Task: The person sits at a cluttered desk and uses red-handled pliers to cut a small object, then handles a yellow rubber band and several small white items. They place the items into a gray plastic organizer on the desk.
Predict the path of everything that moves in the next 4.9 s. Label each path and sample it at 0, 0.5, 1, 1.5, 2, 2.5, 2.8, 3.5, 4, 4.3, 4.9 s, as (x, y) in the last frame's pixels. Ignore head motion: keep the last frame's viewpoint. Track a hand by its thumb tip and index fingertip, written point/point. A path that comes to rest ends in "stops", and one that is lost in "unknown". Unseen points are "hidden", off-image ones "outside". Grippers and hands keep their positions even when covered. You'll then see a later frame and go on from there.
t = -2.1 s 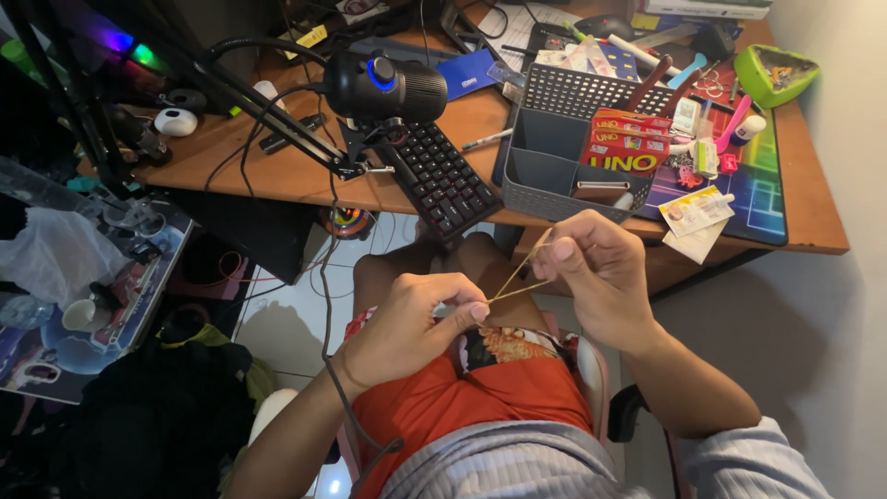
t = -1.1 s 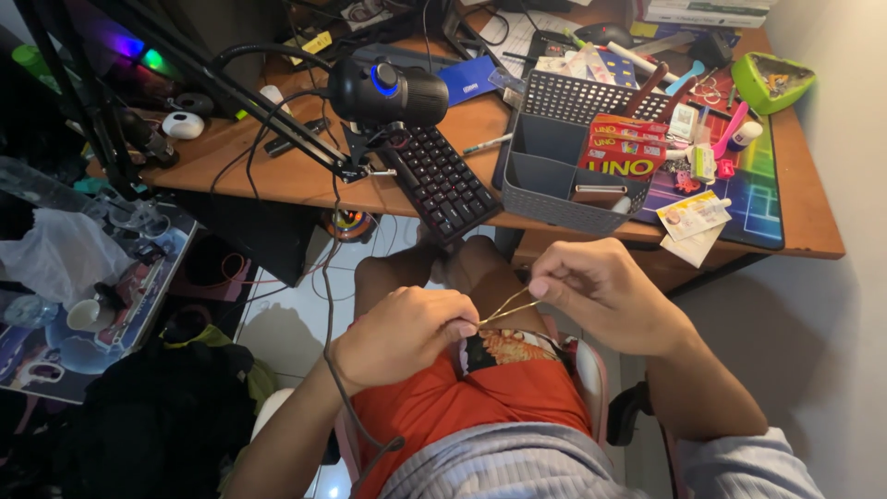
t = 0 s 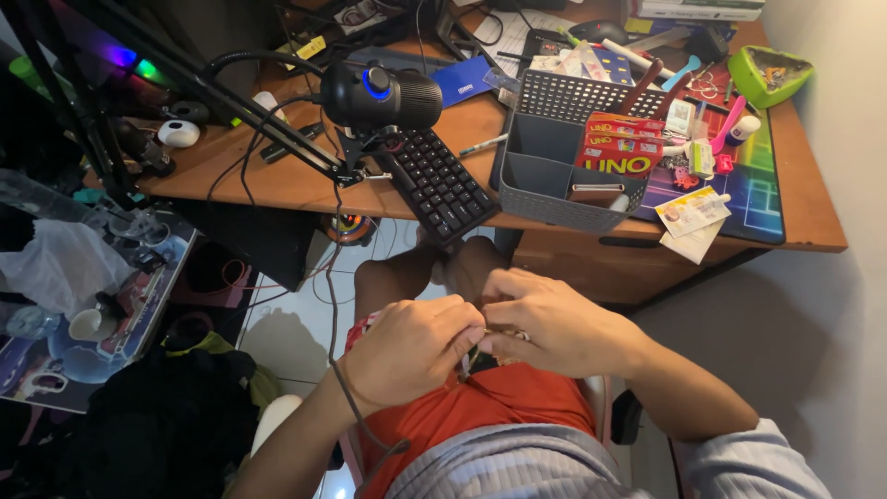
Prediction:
yellow rubber band: (478, 347) (484, 326) (481, 331) (480, 321) (481, 317) (480, 315) (473, 333) (484, 313) (484, 309) (479, 307) (454, 285)
left hand: (480, 331)/(466, 337) (472, 327)/(466, 333) (469, 339)/(460, 339) (468, 329)/(465, 331) (464, 329)/(462, 328) (463, 326)/(457, 329) (469, 326)/(463, 334) (475, 322)/(467, 331) (473, 318)/(469, 324) (459, 316)/(457, 318) (413, 284)/(410, 283)
right hand: (489, 344)/(494, 335) (490, 329)/(501, 336) (490, 327)/(486, 329) (489, 320)/(482, 320) (492, 313)/(485, 310) (496, 311)/(495, 305) (478, 347)/(478, 333) (493, 314)/(483, 319) (494, 305)/(493, 314) (493, 306)/(500, 311) (500, 299)/(503, 301)

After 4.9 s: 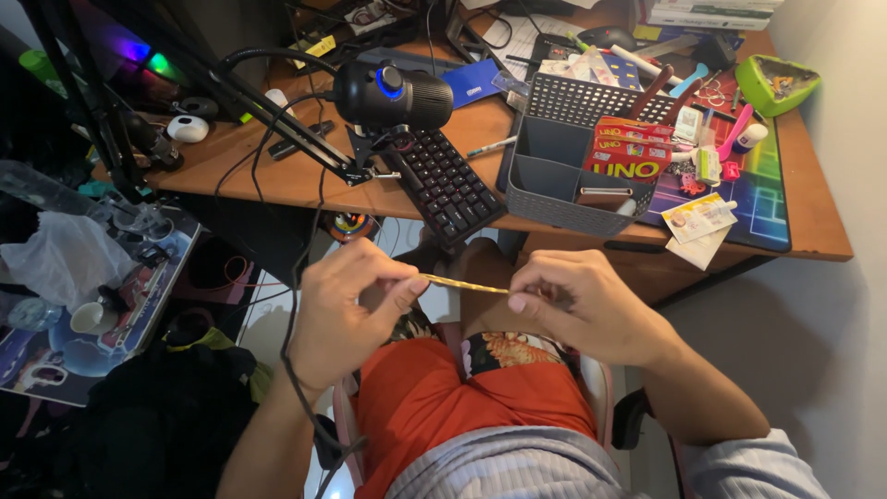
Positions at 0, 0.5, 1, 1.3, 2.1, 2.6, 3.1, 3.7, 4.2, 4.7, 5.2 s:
yellow rubber band: (464, 284) (483, 260) (514, 268) (547, 293) (526, 338) (525, 313) (520, 321) (514, 313) (496, 308) (499, 301) hidden
left hand: (424, 282)/(421, 281) (414, 262)/(409, 259) (450, 280)/(451, 289) (508, 335)/(511, 278) (510, 339)/(525, 318) (490, 335)/(500, 352) (487, 314)/(497, 342) (488, 313)/(490, 341) (469, 307)/(453, 332) (467, 302)/(450, 332) (478, 322)/(461, 329)
right hand: (510, 299)/(512, 302) (558, 246)/(553, 262) (611, 238)/(591, 269) (548, 275)/(550, 299) (513, 314)/(512, 330) (541, 286)/(545, 280) (537, 315)/(554, 312) (558, 298)/(533, 313) (519, 306)/(534, 313) (530, 303)/(546, 305) (480, 332)/(503, 341)

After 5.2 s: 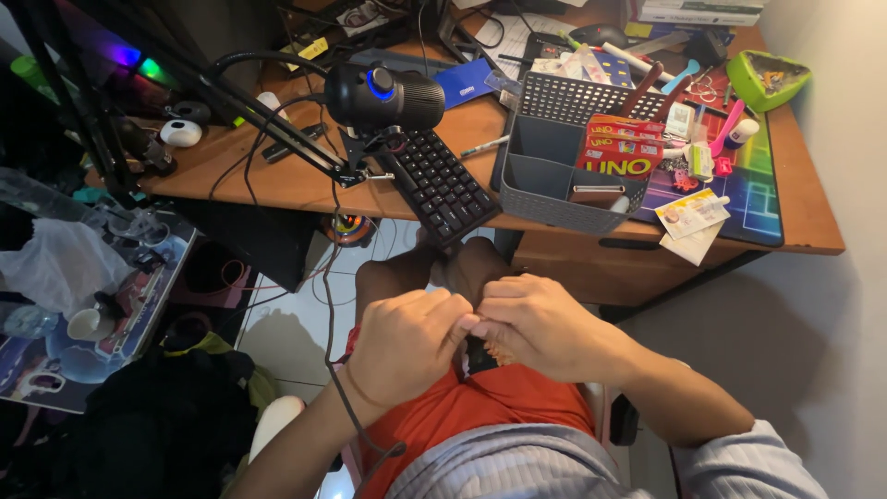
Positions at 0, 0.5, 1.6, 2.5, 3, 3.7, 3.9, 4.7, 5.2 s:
yellow rubber band: hidden hidden (482, 312) (498, 349) (471, 319) (508, 301) (520, 295) hidden hidden
left hand: (474, 318)/(457, 326) (483, 316)/(483, 348) (467, 314)/(468, 325) (497, 352)/(514, 313) (476, 319)/(490, 330) (490, 316)/(494, 346) (488, 312)/(509, 312) (500, 311)/(512, 318) (508, 319)/(515, 328)
right hand: (476, 329)/(499, 337) (490, 308)/(488, 324) (486, 316)/(492, 333) (505, 349)/(486, 351) (480, 327)/(449, 300) (515, 297)/(486, 315) (534, 267)/(524, 279) (605, 162)/(610, 128) (752, 128)/(763, 111)

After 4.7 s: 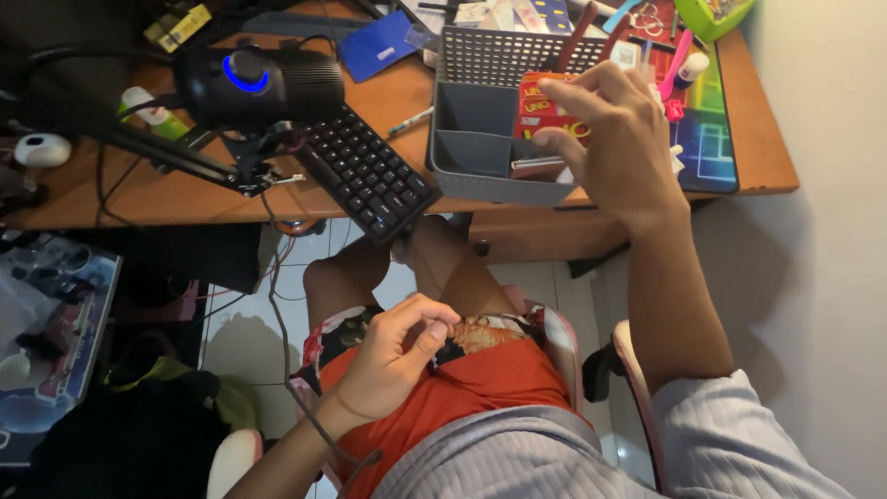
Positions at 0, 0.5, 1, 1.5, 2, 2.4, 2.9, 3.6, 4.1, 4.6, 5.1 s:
small green and white box: (650, 110) (650, 110) (662, 93) (665, 92) (674, 83) (648, 89) (611, 100) hidden hidden (564, 159) (564, 159)
left hand: (443, 323)/(458, 326) (457, 324)/(467, 331) (510, 321)/(516, 327) (586, 268)/(595, 276) (539, 153)/(545, 147) (522, 118)/(547, 116) (514, 150)/(539, 150) (533, 162)/(535, 160) (541, 167)/(538, 162) (560, 173)/(558, 147) (590, 183)/(593, 178)
right hand: (541, 131)/(542, 91) (699, 71)/(710, 49) (661, 95)/(666, 81) (659, 105)/(671, 96) (708, 68)/(683, 88) (666, 84)/(662, 93) (630, 89)/(620, 103) (555, 148)/(574, 155) (577, 155)/(566, 155) (659, 95)/(651, 97) (622, 104)/(615, 112)

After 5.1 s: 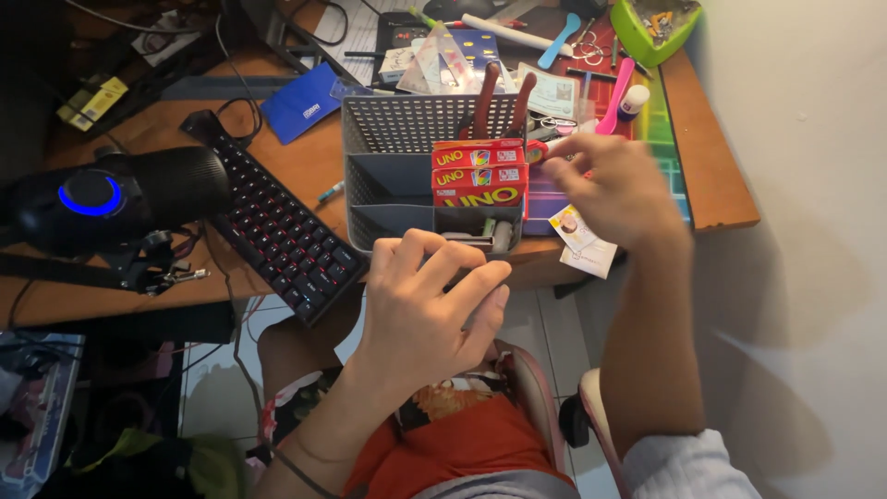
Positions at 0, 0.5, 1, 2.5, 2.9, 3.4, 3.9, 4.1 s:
small red and yellow pack: hidden hidden hidden (566, 189) (517, 206) (512, 218) (503, 212) (458, 215)
left hand: (498, 282)/(504, 273) (468, 321)/(478, 317) (437, 355)/(451, 348) (457, 352)/(469, 346) (458, 347)/(468, 342) (464, 347)/(475, 344) (464, 347)/(474, 341) (463, 343)/(471, 332)
right hand: (550, 162)/(547, 168) (513, 183)/(532, 166) (521, 177)/(542, 160) (577, 167)/(564, 145) (532, 202)/(527, 184) (525, 220)/(524, 205) (509, 217)/(514, 206) (469, 227)/(462, 213)

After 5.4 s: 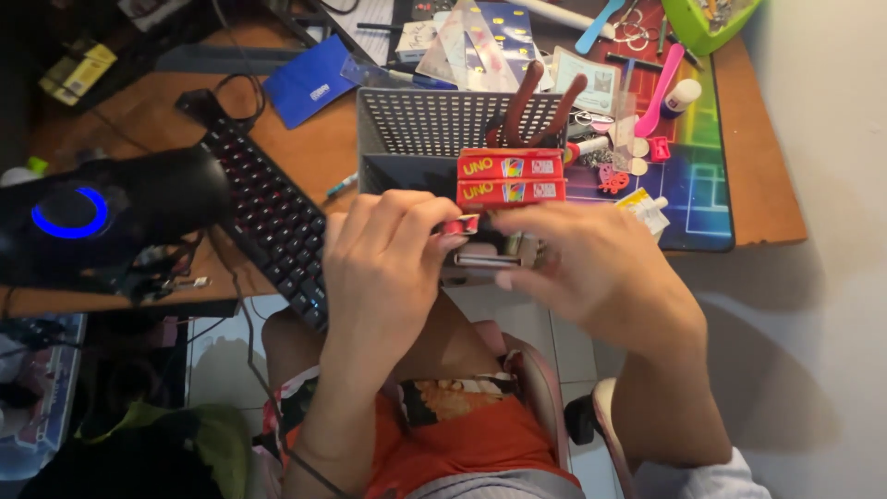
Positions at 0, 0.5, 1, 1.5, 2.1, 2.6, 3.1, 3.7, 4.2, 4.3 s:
small red and yellow pack: (459, 226) (447, 225) (487, 244) (483, 241) (478, 238) (478, 238) (478, 238) (478, 238) hidden hidden
white tube with round red end: (586, 148) (586, 148) (586, 148) (586, 148) (592, 155) (596, 162) (600, 151) (607, 136) (496, 280) (447, 307)
left hand: (462, 230)/(451, 215) (431, 202)/(435, 209) (469, 212)/(473, 217) (491, 221)/(481, 226) (471, 344)/(476, 319) (439, 428)/(444, 409) (450, 427)/(457, 411) (490, 429)/(494, 414) (511, 342)/(517, 279) (459, 338)/(475, 293)
right hand: (503, 277)/(496, 238) (552, 257)/(554, 258) (542, 270)/(539, 273) (613, 230)/(605, 219) (560, 165)/(564, 135) (578, 175)/(589, 138) (622, 136)/(616, 135) (625, 115)/(646, 85) (543, 293)/(536, 269) (637, 204)/(633, 158)

